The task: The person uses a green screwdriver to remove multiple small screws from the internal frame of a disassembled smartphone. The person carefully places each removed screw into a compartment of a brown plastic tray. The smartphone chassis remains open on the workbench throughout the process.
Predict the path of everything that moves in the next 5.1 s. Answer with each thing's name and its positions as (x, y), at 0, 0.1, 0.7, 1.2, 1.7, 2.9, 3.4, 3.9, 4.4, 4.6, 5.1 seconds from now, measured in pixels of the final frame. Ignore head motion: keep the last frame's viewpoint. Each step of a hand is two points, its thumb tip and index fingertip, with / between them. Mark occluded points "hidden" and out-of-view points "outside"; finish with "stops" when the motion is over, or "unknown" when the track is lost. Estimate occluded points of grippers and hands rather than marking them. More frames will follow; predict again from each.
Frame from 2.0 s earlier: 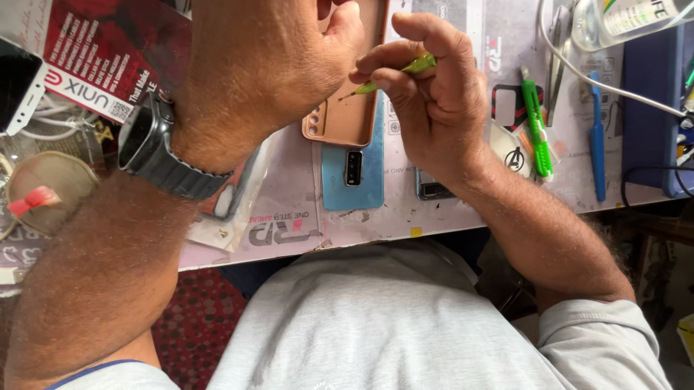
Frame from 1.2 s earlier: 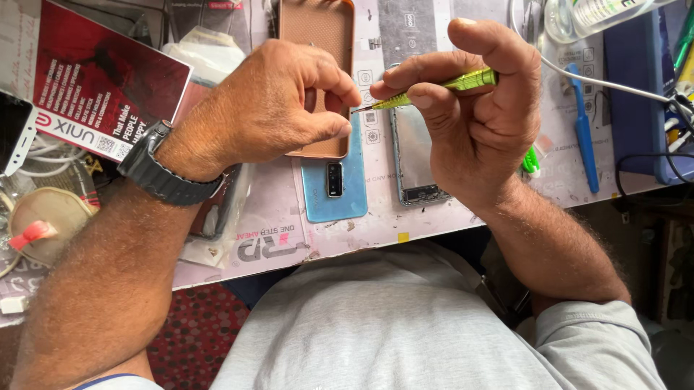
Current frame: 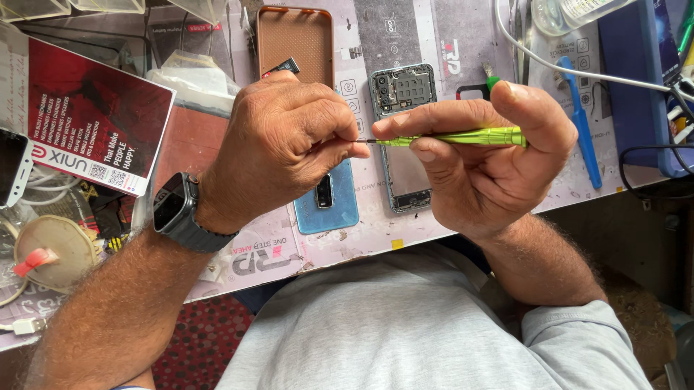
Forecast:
green precision screwdriver: (450, 138) (449, 138) (448, 141) (442, 145) (443, 145) (442, 197) (439, 195) (415, 207) (401, 200) (413, 200) (408, 198)
left hand: (372, 150)/(346, 141) (373, 149)/(346, 140) (373, 151)/(343, 142) (371, 152)/(340, 140) (373, 158)/(345, 126) (353, 182)/(375, 175) (354, 183)/(376, 175) (355, 183)/(377, 176) (353, 186)/(381, 174) stops
right hand: (427, 146)/(506, 82) (427, 146)/(503, 85) (426, 148)/(505, 89) (419, 152)/(491, 98) (426, 148)/(500, 97) (429, 203)/(460, 170) (429, 201)/(455, 168) (412, 220)/(415, 196) (413, 229)/(415, 206) (418, 212)/(418, 189) (415, 207)/(415, 186)

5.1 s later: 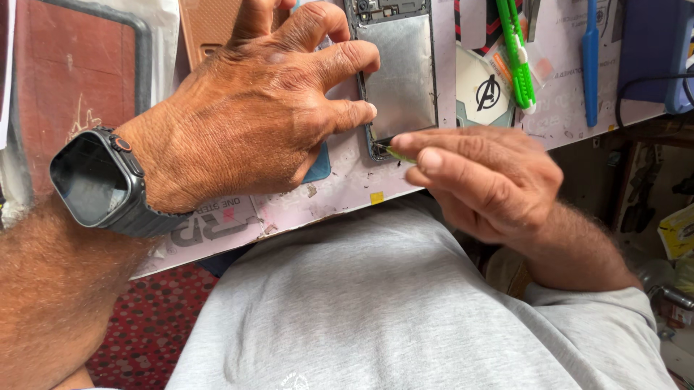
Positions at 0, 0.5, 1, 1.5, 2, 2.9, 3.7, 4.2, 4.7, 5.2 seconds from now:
green precision screwdriver: (406, 157) (412, 154) (422, 151) (420, 158) (441, 155) outside outside outside outside outside
left hand: (325, 133)/(367, 119) (322, 136)/(367, 120) (326, 134)/(369, 119) (321, 141)/(368, 120) (312, 104)/(372, 95) outside outside (249, 36)/(267, 18) (275, 49)/(276, 21) (300, 68)/(285, 56)
right hand: (413, 168)/(418, 141) (415, 166)/(424, 139) (416, 162)/(420, 131) (414, 167)/(418, 143) (418, 145)/(429, 108) outside (289, 4)/outside outside outside outside

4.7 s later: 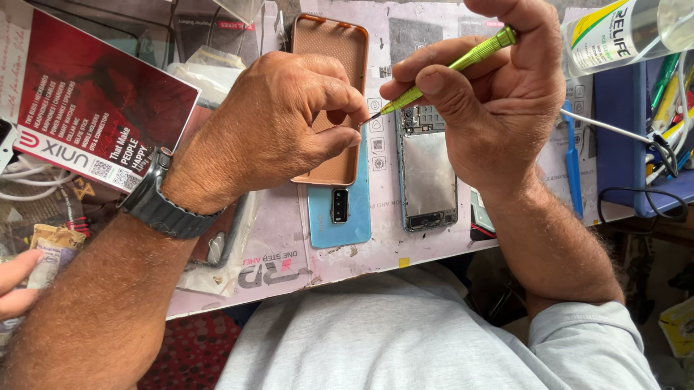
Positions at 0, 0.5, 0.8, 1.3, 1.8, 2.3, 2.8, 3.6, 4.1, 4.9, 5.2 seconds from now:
green precision screwdriver: (447, 71) (513, 101) (528, 157) (514, 162) (504, 163) (498, 155) (524, 222) (496, 212) (492, 211) (479, 216) (466, 213)
left hand: (361, 138)/(364, 123) (386, 151)/(378, 144) (392, 167)/(387, 150) (395, 170)/(381, 147) (398, 162)/(377, 147) (391, 157)/(378, 135) (377, 221)/(405, 189) (369, 225)/(395, 194) stops
right hand: (431, 80)/(475, 15) (514, 102)/(577, 19) (519, 165)/(621, 107) (501, 164)/(598, 114) (481, 166)/(583, 120) (475, 163)/(571, 119) (512, 227)/(569, 191) (480, 217)/(523, 186) (477, 216)/(521, 188) (458, 221)/(488, 193) (451, 219)/(480, 200)

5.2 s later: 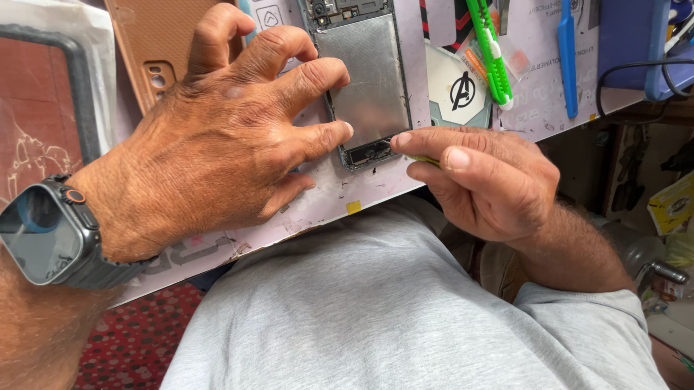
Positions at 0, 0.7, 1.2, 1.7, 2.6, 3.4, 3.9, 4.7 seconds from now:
green precision screwdriver: (429, 160) (438, 160) (436, 159) (425, 159) (428, 154) (450, 153) (450, 153) (451, 160)
left hand: (305, 183)/(338, 136) (310, 181)/(341, 139) (307, 183)/(340, 135) (306, 184)/(340, 139) (307, 181)/(342, 137) (308, 191)/(342, 137) stops
right hand: (413, 167)/(447, 143) (430, 171)/(458, 145) (434, 173)/(449, 146) (432, 165)/(448, 141) (434, 166)/(449, 132) (434, 166)/(452, 129) (426, 163)/(450, 130) (427, 166)/(446, 135)

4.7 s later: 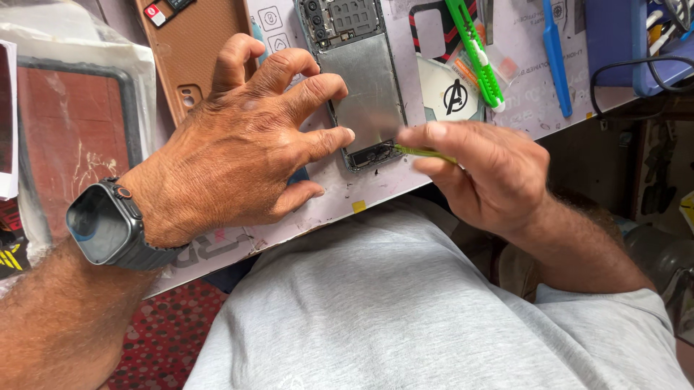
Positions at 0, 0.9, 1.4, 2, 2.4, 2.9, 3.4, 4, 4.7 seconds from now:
green precision screwdriver: (434, 154) (383, 46) outside outside outside outside (364, 83) (352, 72) (442, 136)
left hand: (318, 193)/(344, 142) (182, 31)/(180, 5) (110, 18)/(99, 5) (137, 14)/(125, 5) (219, 66)/(180, 53) (200, 35)/(182, 48) (277, 97)/(231, 105) (281, 104)/(234, 110) (296, 166)/(307, 113)
right hand: (415, 162)/(425, 131) (381, 58)/outside outside outside outside outside (367, 98)/outside (343, 91)/outside (444, 149)/(519, 77)

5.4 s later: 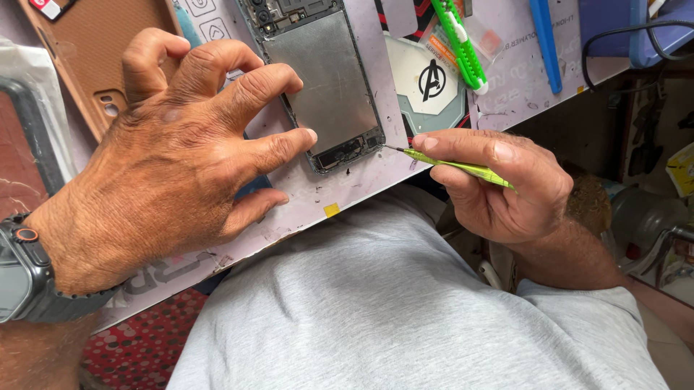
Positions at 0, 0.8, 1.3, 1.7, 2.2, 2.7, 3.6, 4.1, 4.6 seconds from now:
green precision screwdriver: (455, 167) (442, 165) (420, 164) (430, 159) (423, 164) (434, 159) (419, 162) (412, 161) hidden
left hand: (281, 205)/(298, 145) (282, 205)/(299, 147) (272, 200)/(299, 147) (271, 195)/(301, 146) (268, 194)/(302, 145) (278, 203)/(301, 141) stops
right hand: (441, 172)/(472, 129) (424, 176)/(467, 136) (430, 177)/(440, 150) (430, 174)/(442, 137) (428, 173)/(445, 147) (417, 173)/(441, 135) (417, 171)/(433, 144) stops

